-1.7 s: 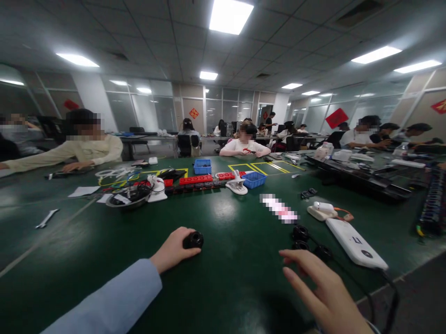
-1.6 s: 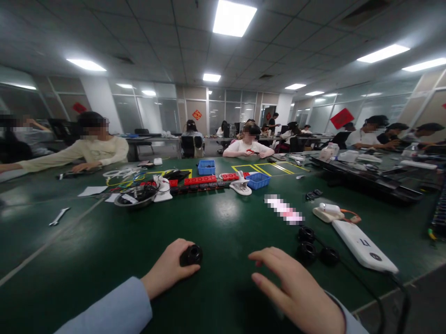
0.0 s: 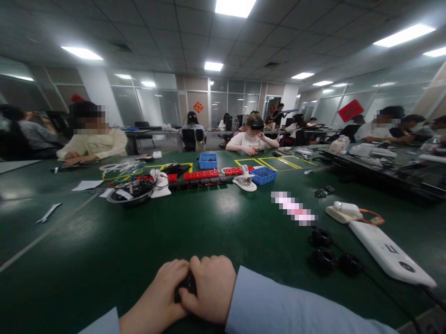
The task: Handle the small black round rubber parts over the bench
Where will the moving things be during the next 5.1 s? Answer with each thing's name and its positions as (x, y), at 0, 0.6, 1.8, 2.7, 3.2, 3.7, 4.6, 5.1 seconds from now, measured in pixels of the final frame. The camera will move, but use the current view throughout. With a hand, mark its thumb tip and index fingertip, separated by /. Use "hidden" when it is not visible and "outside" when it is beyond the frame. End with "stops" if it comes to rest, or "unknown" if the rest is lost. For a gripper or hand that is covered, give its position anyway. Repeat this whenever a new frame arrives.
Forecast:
black round rubber part: (187, 286) (188, 279) (198, 257) (198, 253) (199, 251) (202, 259) (202, 263) (196, 270)
left hand: (190, 299)/(196, 286) (192, 284)/(190, 254) (200, 242)/(204, 264) (206, 252)/(205, 246) (203, 252)/(204, 240) (197, 245)/(211, 259) (208, 267)/(206, 257) (203, 254)/(193, 282)
right hand: (181, 291)/(192, 274) (194, 249)/(185, 271) (190, 259)/(200, 251) (202, 242)/(201, 254) (203, 244)/(201, 256) (200, 251)/(201, 253) (205, 241)/(201, 258) (185, 282)/(195, 264)

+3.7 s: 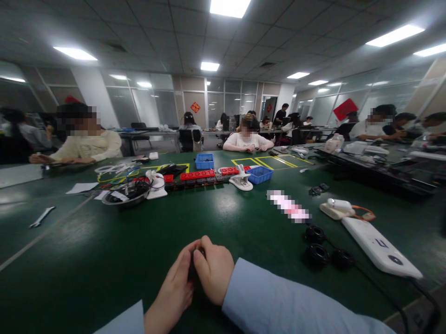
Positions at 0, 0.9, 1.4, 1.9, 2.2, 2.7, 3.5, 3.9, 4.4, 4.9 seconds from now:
black round rubber part: (197, 258) (196, 263) (190, 269) (199, 260) (206, 246) (195, 261) (191, 272) (189, 266) stops
left hand: (190, 244)/(206, 258) (202, 266)/(201, 256) (198, 254)/(188, 281) (196, 248)/(201, 257) (199, 266)/(200, 248) (199, 275)/(201, 257) (197, 285)/(204, 258) (193, 279)/(202, 259) (199, 284)/(200, 258) (193, 286)/(199, 252)
right hand: (195, 250)/(195, 252) (200, 240)/(196, 258) (179, 281)/(190, 264) (185, 269)/(195, 254) (196, 248)/(207, 245) (190, 264)/(200, 252) (195, 284)/(186, 279) (187, 291)/(199, 290) (194, 248)/(202, 248) (183, 276)/(195, 254)

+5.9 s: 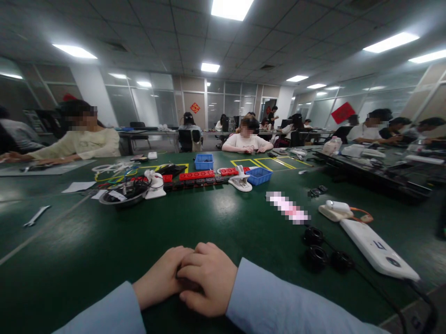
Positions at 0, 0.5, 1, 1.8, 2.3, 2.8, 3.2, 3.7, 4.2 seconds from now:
left hand: (192, 276)/(196, 272) (196, 282)/(194, 271) (198, 286)/(198, 265) (195, 281)/(197, 268) (190, 280)/(196, 273) (192, 279)/(194, 272) (196, 284)/(193, 270) stops
right hand: (181, 300)/(180, 282) (182, 285)/(201, 284) (195, 245)/(206, 254) (187, 274)/(195, 262) (187, 285)/(188, 272) (179, 304)/(193, 298) (189, 263)/(204, 268) (183, 275)/(196, 255) (184, 276)/(196, 263)

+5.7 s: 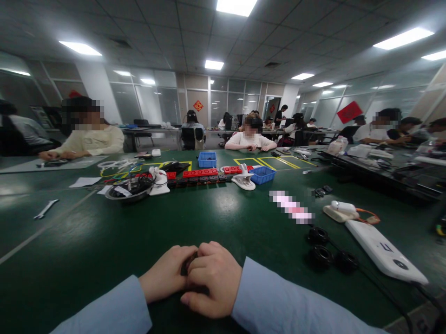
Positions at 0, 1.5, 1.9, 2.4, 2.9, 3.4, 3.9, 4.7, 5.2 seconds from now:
right hand: (183, 304)/(196, 291) (190, 267)/(199, 258) (192, 272)/(196, 258) (190, 288)/(187, 271) (185, 298)/(198, 292) (194, 260)/(209, 267) (189, 264)/(197, 249) (193, 267)/(196, 257) (188, 292)/(186, 284)

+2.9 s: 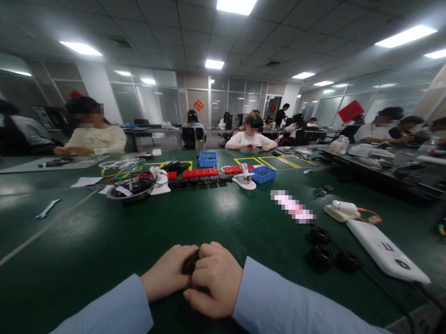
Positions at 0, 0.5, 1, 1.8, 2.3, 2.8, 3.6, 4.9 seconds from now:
left hand: (197, 275)/(199, 266) (201, 279)/(197, 266) (202, 280)/(201, 264) (199, 277)/(201, 265) (197, 272)/(200, 267) (200, 276)/(197, 267) (200, 284)/(200, 265) (199, 280)/(196, 269)
right hand: (186, 298)/(199, 291) (195, 259)/(210, 266) (190, 263)/(198, 248) (194, 266)/(197, 257) (189, 292)/(187, 283) (192, 269)/(206, 274) (192, 258)/(201, 247) (201, 284)/(198, 294)

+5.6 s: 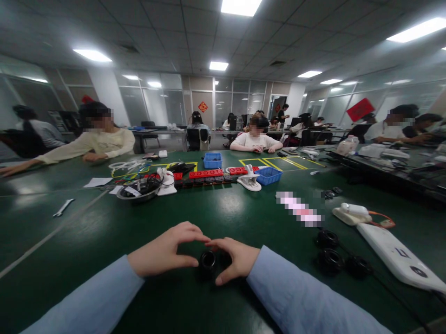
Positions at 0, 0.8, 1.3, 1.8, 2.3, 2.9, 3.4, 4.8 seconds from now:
black round rubber part: (211, 262) (211, 261) (215, 260) (217, 259) (211, 269) (211, 264) (212, 256) (211, 271)
left hand: (199, 263)/(210, 243) (214, 278)/(208, 258) (227, 263)/(205, 262) (216, 264)/(223, 250) (202, 283)/(229, 269) (213, 282)/(216, 259) (226, 260)/(202, 256) (206, 291)/(219, 267)
right hand: (219, 285)/(205, 247) (211, 289)/(210, 261) (211, 291)/(215, 259) (212, 293)/(208, 261) (213, 294)/(207, 267) (210, 294)/(209, 263) (202, 287)/(214, 258) (211, 302)/(207, 272)

